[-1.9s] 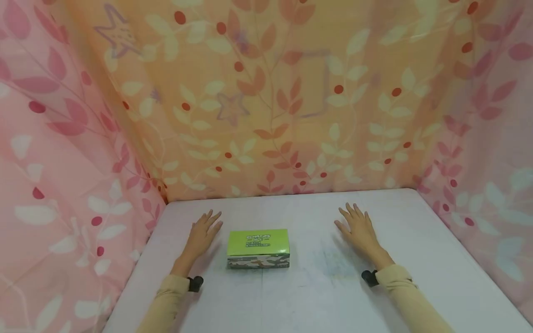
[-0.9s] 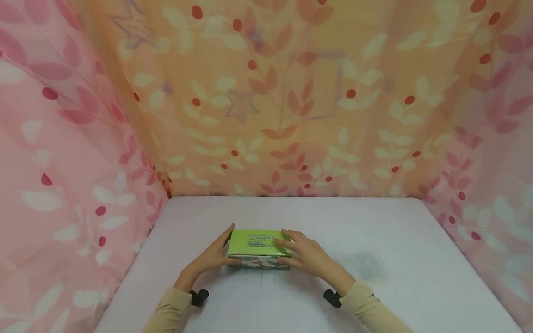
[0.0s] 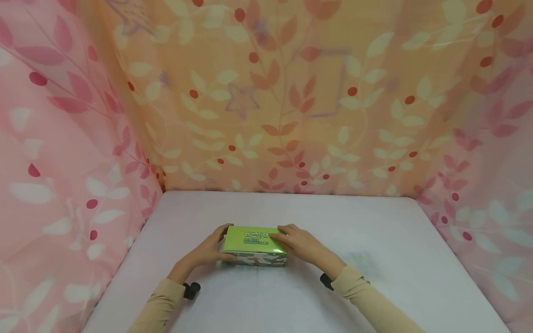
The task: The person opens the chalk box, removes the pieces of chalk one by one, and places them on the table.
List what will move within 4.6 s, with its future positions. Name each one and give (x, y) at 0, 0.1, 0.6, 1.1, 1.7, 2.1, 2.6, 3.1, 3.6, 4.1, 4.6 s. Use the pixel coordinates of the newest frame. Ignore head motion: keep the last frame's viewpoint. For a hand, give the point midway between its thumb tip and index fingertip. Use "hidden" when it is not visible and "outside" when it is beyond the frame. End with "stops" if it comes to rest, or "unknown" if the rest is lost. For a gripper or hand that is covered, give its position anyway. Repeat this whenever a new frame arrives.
right hand: (273, 245) (273, 244) (272, 244) (272, 240) (273, 225) (276, 207) (280, 203) (278, 219) (278, 223) (281, 219) (288, 227)

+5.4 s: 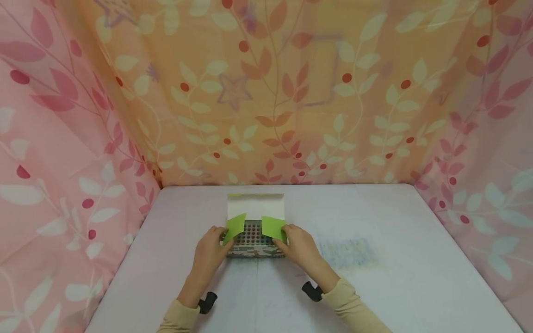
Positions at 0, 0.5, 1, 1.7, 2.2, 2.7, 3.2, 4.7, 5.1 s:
left hand: (229, 238) (218, 241) (218, 244) (205, 234) (234, 224) (256, 222) (256, 225) (256, 234) (255, 235)
right hand: (277, 239) (290, 242) (294, 247) (301, 231) (289, 222) (268, 223) (264, 226) (264, 221) (267, 214)

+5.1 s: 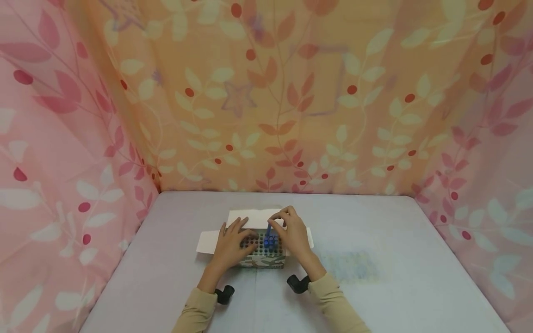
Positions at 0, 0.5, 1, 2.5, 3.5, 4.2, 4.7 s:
light blue chalk stick: (269, 231) (283, 228) (307, 232) (319, 265) (321, 260) stops
right hand: (268, 222) (287, 219) (311, 220) (317, 251) (302, 223) (267, 237) (265, 239)

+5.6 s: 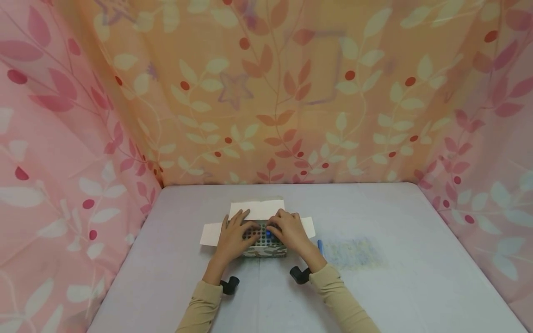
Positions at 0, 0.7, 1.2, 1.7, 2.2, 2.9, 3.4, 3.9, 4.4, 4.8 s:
dark blue chalk stick: (270, 230) (272, 225) (292, 216) (317, 219) (331, 228) (335, 248) (331, 253) stops
right hand: (266, 229) (272, 217) (294, 208) (321, 209) (334, 217) (334, 236) (328, 242) (328, 243) (328, 241) (324, 228)

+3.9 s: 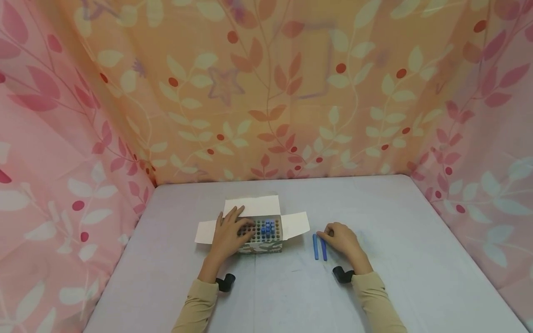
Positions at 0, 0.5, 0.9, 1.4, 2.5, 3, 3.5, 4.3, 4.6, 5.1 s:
medium blue chalk stick: hidden hidden hidden hidden hidden hidden hidden (267, 228) (277, 227) (303, 225)
right hand: (322, 237) (322, 235) (319, 222) (300, 208) (260, 232) (259, 232) (259, 231) (265, 223) (278, 222) (306, 216)

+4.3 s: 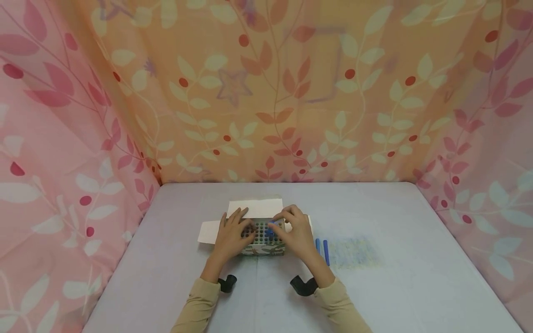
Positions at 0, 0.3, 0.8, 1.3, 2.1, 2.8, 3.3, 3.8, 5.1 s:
medium blue chalk stick: (272, 230) (281, 230) (307, 229) (328, 237) (336, 249) (335, 252) (334, 253) (334, 253) hidden
right hand: (270, 225) (283, 224) (311, 219) (330, 227) (335, 237) (331, 240) (329, 241) (329, 238) (289, 217)

